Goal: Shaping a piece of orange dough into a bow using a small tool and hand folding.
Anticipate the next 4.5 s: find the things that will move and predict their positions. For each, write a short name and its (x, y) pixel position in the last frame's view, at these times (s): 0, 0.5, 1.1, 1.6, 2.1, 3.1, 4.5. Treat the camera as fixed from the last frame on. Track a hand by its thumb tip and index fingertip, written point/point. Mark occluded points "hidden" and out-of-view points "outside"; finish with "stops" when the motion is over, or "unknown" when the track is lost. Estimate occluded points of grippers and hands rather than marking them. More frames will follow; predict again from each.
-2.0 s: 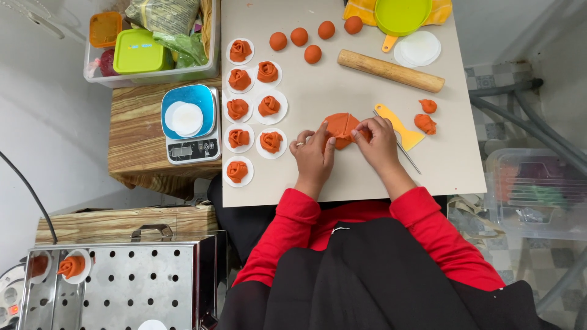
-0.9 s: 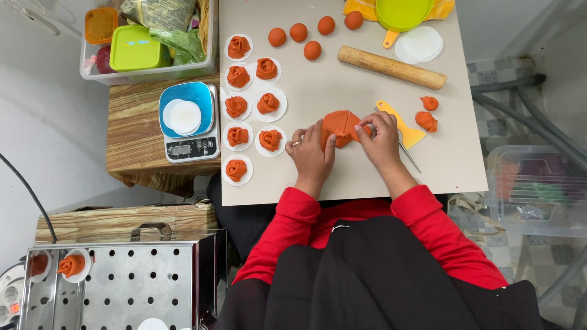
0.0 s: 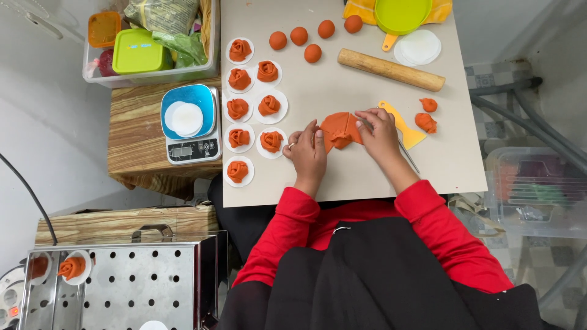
left hand: (318, 132)/(315, 123) (320, 131)/(316, 123) (320, 129)/(317, 122) (329, 123)/(329, 111) (332, 121)/(334, 121) stops
right hand: (359, 124)/(356, 115) (344, 113)/(346, 113) (336, 116)/(341, 109) (339, 117)/(342, 118) (335, 119)/(339, 104) (332, 123)/(335, 114) (332, 124)/(336, 118)

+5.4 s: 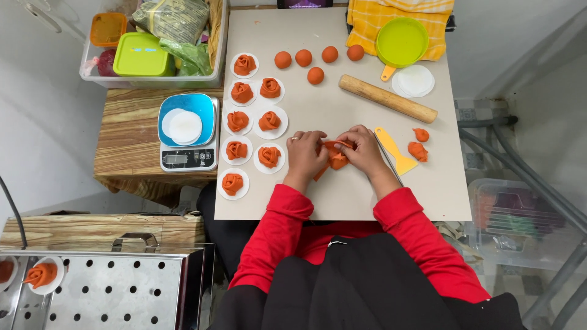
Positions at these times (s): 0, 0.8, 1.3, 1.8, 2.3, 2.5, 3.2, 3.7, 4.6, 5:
left hand: (323, 148)/(325, 139) (320, 146)/(320, 145) (326, 148)/(325, 147) (326, 147)/(325, 149) (323, 151)/(323, 151) (323, 152)/(324, 152) (328, 153)/(326, 154) (326, 164)/(330, 159) (329, 165)/(324, 152) (322, 162)/(324, 159)

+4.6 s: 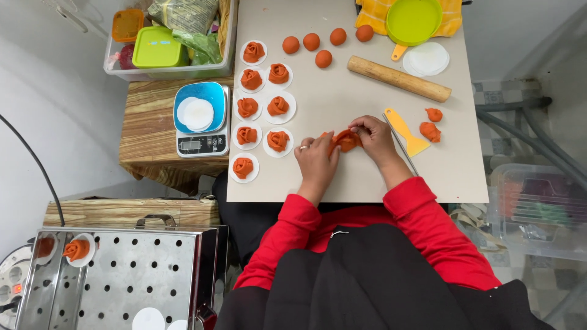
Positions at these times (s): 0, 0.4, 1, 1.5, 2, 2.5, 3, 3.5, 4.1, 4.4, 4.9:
left hand: (337, 148)/(332, 135) (330, 145)/(332, 142) (350, 165)/(336, 148) (351, 169)/(339, 141) (349, 150)/(338, 133) (346, 144)/(344, 135) (344, 140)/(344, 134) (342, 139)/(343, 134) (336, 139)/(341, 134) (341, 140)/(343, 133) (341, 146)/(338, 134)

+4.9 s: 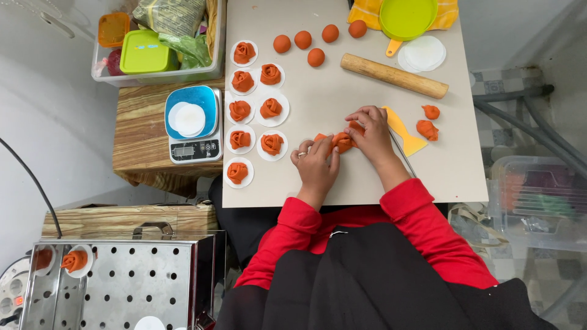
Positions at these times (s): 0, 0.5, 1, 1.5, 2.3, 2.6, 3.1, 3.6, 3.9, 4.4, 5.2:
thin metal rod: (402, 153) (402, 153) (402, 153) (402, 153) (402, 153) (402, 153) (402, 153) (402, 153) (402, 153) (402, 153) (395, 139)
left hand: (335, 148)/(332, 137) (339, 160)/(330, 138) (341, 160)/(327, 135) (346, 162)/(329, 135) (351, 165)/(330, 136) (349, 164)/(328, 134) (354, 166)/(331, 135) (351, 166)/(326, 135) (349, 165)/(324, 134) (350, 165)/(324, 133) (345, 163)/(320, 132)
right hand: (345, 130)/(348, 121) (347, 125)/(349, 120) (346, 129)/(349, 121) (346, 129)/(349, 121) (350, 124)/(357, 115) (352, 119)/(361, 113) (350, 121)/(358, 116) (351, 120)/(357, 116) (351, 122)/(358, 117) (352, 121)/(357, 117) (400, 158)/(408, 155)

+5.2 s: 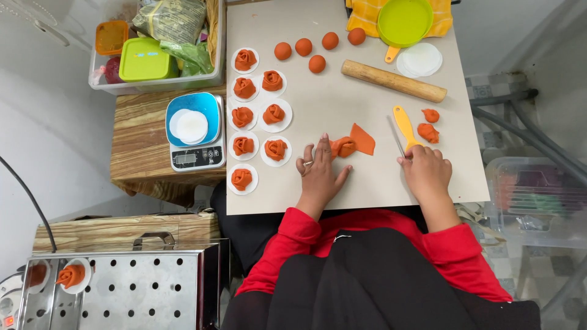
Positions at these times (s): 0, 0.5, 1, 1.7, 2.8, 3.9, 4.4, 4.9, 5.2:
thin metal rod: (399, 143) (384, 141) (383, 139) (366, 148) (367, 140) (366, 131) (362, 121) (363, 119) (380, 111)
left hand: (350, 167)/(325, 137) (349, 167)/(323, 137) (348, 167)/(322, 137) (345, 167)/(320, 136) (344, 161)/(318, 134) (352, 133)/(341, 114) (355, 123)/(342, 100) (335, 118)/(341, 98) (314, 118)/(328, 92)
right hand: (403, 161)/(410, 158) (392, 154)/(399, 152) (391, 151)/(397, 149) (346, 156)/(353, 136) (371, 141)/(379, 141) (369, 137)/(379, 114) (372, 122)/(383, 102) (369, 126)/(377, 126) (386, 116)/(391, 117)

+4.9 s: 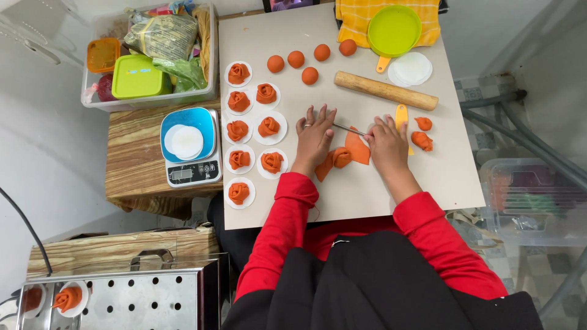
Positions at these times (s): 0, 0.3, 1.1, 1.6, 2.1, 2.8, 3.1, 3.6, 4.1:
thin metal rod: (358, 132) (374, 123) (365, 141) (370, 144) (372, 146) (377, 154) (369, 149) stops
yellow plastic scraper: (403, 125) (403, 125) (403, 125) (403, 125) (403, 125) (403, 125) (403, 139) (392, 119) (388, 99)
wooden rolling pin: (386, 91) (386, 91) (386, 91) (386, 91) (386, 91) (386, 91) (386, 91) (387, 82) (389, 73)
left hand: (330, 131)/(335, 110) (309, 133)/(322, 105) (378, 195)/(352, 163) (379, 200)/(357, 167) (377, 201)/(360, 168) (375, 201)/(368, 176) stops
right hand: (364, 136)/(371, 136) (380, 128)/(385, 127) (366, 152)/(358, 147) (378, 160)/(362, 153) (368, 173)/(354, 151) (378, 184)/(368, 163) (382, 185)/(378, 164) (385, 155)/(379, 140) (379, 119)/(373, 112)

